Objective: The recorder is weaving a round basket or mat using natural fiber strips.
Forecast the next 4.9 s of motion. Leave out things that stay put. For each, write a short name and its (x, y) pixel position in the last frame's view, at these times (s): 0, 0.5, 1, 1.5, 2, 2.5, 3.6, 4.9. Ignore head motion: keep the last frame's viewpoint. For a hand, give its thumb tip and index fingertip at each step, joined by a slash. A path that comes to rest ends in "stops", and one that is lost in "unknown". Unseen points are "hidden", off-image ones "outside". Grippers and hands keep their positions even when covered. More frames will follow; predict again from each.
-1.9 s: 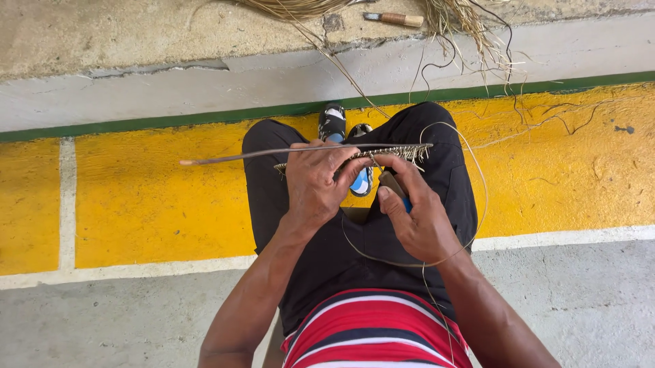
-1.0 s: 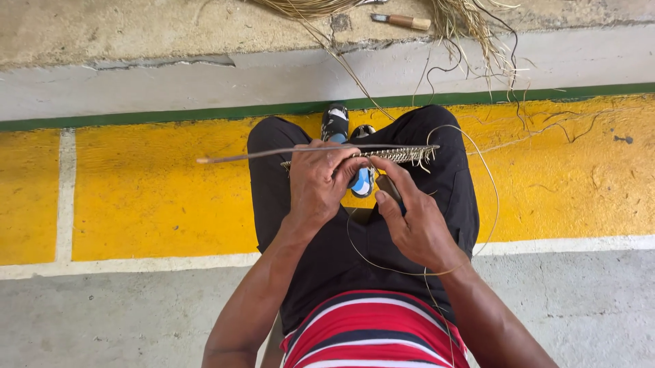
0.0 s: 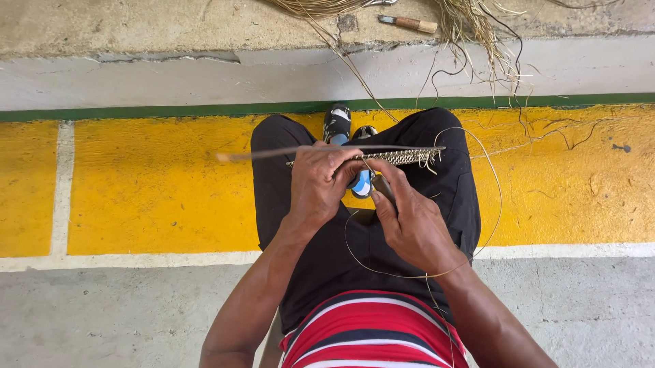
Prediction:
round woven fiber mat: (368, 157) (369, 155) (370, 154) (369, 154) (369, 153) (364, 135) (380, 151) (369, 140)
awl with blue and brown handle: (384, 190) (379, 189) (374, 187) (371, 188) (365, 187) (387, 214) (405, 198) (409, 280)
long pale weaving fiber strip: (500, 199) (501, 196) (504, 195) (500, 193) (493, 192) (471, 187) (449, 98) (424, 52)
left hand: (363, 164)/(360, 151) (358, 162)/(354, 147) (355, 162)/(354, 148) (352, 159)/(350, 145) (346, 157)/(347, 144) (332, 126)/(328, 115) (349, 141)/(345, 129) (333, 106)/(331, 104)
right hand: (374, 193)/(374, 161) (373, 193)/(373, 158) (369, 194)/(367, 156) (365, 191)/(362, 154) (360, 190)/(357, 154) (375, 216)/(371, 182) (386, 197)/(388, 162) (406, 279)/(404, 261)

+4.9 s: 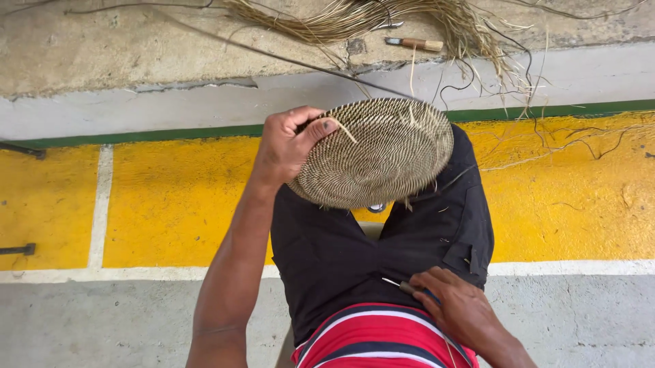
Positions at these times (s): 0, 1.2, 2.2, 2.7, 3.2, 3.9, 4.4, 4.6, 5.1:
round woven fiber mat: (368, 153) (368, 189) (368, 169) (363, 169) (356, 172) (359, 173) (357, 176) stops
long pale weaving fiber strip: (412, 72) (367, 287) (397, 194) (385, 153) (374, 114) (391, 94) (392, 81) (403, 76) (436, 67)
left hand: (333, 123)/(333, 122) (370, 220)/(359, 204) (389, 158)/(387, 150) (395, 131)/(392, 129) (395, 138)/(396, 136) (388, 141)/(388, 138) (380, 148)/(387, 137) (377, 150)/(391, 132) (382, 154)/(402, 135)
right hand: (413, 292)/(411, 274) (394, 220)/(396, 204) (415, 120)/(412, 122) outside (400, 153)/(393, 152) (433, 156)/(437, 150) (398, 161)/(404, 155) (397, 160)/(402, 154) (407, 164)/(412, 154)

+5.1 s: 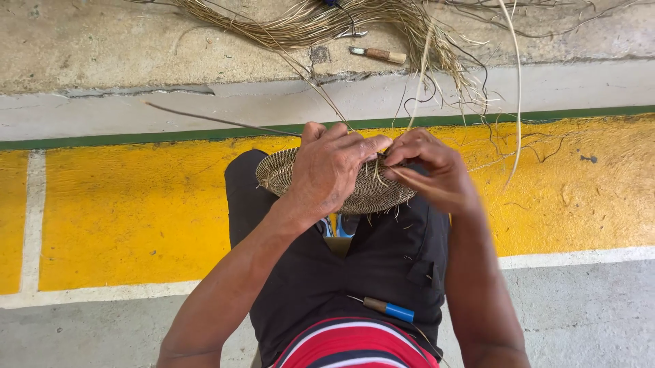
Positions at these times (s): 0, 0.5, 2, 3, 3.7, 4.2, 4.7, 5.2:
round woven fiber mat: (340, 181) (347, 195) (347, 188) (345, 187) (341, 188) (342, 189) (343, 196) (344, 199)
long pale weaving fiber strip: (423, 66) (400, 208) hidden (404, 153) (355, 102) (382, 85) (370, 226) (447, 207)
left hand: (368, 156)/(389, 137) (365, 169)/(391, 149) (372, 145)/(374, 141) (375, 134)/(375, 144) (365, 150)/(367, 149) (362, 157)/(375, 136) (361, 181)/(384, 154) (367, 177)/(385, 160)
right hand: (392, 166)/(398, 156) (380, 146)/(379, 147) (620, 1)/outside (441, 169)/(425, 171) (384, 164)/(389, 160) (380, 162)/(382, 156) (380, 170)/(370, 169) (385, 143)/(369, 144)

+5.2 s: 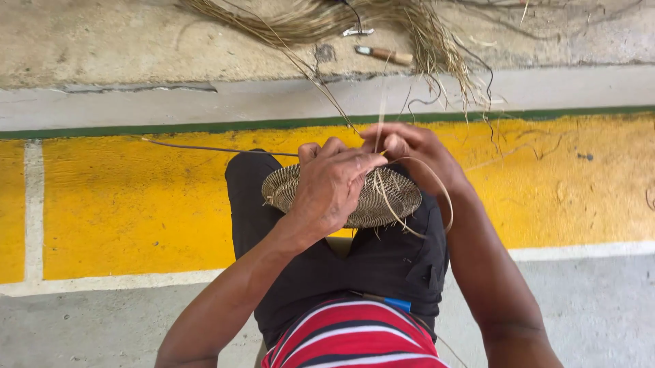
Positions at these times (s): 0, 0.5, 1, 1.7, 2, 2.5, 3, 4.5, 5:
round woven fiber mat: (343, 195) (356, 192) (348, 183) (348, 185) (347, 186) (340, 185) (343, 189) stops
long pale weaving fiber strip: (448, 204) (380, 106) (377, 127) (454, 176) (442, 124) (343, 95) (319, 98) (380, 237) (388, 101)
left hand: (367, 173)/(386, 156) (376, 179)/(393, 166) (373, 140)/(370, 132) (377, 132)/(370, 146) (368, 138)/(367, 134) (363, 146)/(360, 140) (370, 165)/(369, 155) (363, 157)/(376, 151) (361, 165)/(380, 156)
right hand: (387, 137)/(369, 136) outside outside (515, 205)/(488, 208) (408, 168)/(412, 167) (382, 154)/(386, 153) (364, 135)/(356, 139) (386, 110)/(369, 116) outside/(406, 2)

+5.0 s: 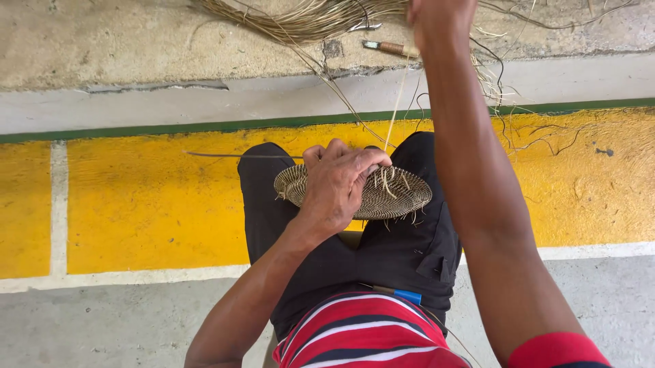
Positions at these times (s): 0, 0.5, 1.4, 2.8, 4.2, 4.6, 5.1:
round woven fiber mat: (353, 191) (347, 191) (344, 186) (345, 185) (336, 222) (336, 217) (339, 214)
long pale weaving fiber strip: (396, 107) (385, 107) (357, 106) (378, 82) (422, 275) (424, 287) (428, 283)
left hand: (369, 170)/(387, 161) (369, 153)/(375, 144) (378, 144)/(379, 142) (363, 157)/(376, 140) (317, 248)/(284, 236) (343, 253)/(310, 238) (346, 256)/(313, 245)

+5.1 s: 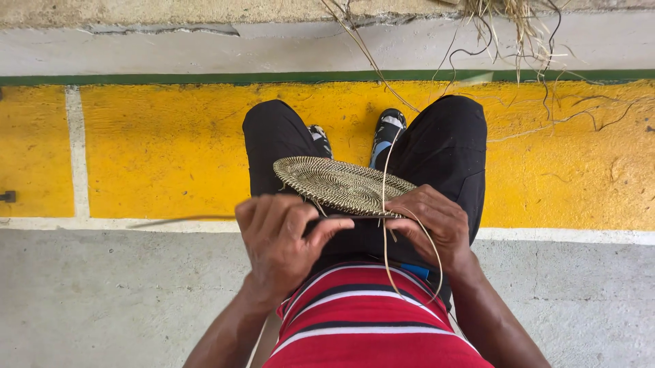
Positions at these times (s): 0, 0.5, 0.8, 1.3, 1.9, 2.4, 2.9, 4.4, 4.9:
round woven fiber mat: (348, 187) (356, 171) (356, 165) (353, 166) (365, 161) (360, 160) (361, 159) (353, 169) (349, 166)
long pale weaving fiber strip: (438, 266) (426, 122) (473, 135) (430, 189) (404, 221) (409, 159) (402, 74) (383, 77) (414, 60)
left hand: (353, 232)/(317, 219) (373, 149)/(375, 137) (393, 137)/(399, 127) (384, 141)/(391, 131) (387, 142)/(415, 132) (389, 139)/(413, 128) (388, 139)/(409, 131) (401, 132)/(394, 130) (379, 138)/(395, 125)
right hand: (388, 221)/(393, 203) (415, 166)/(408, 157) (413, 142)/(411, 123) (419, 119)/(425, 117) (414, 98)/(406, 100) (430, 105)/(421, 107) outside (464, 165)/(470, 163) (400, 149)/(407, 142)

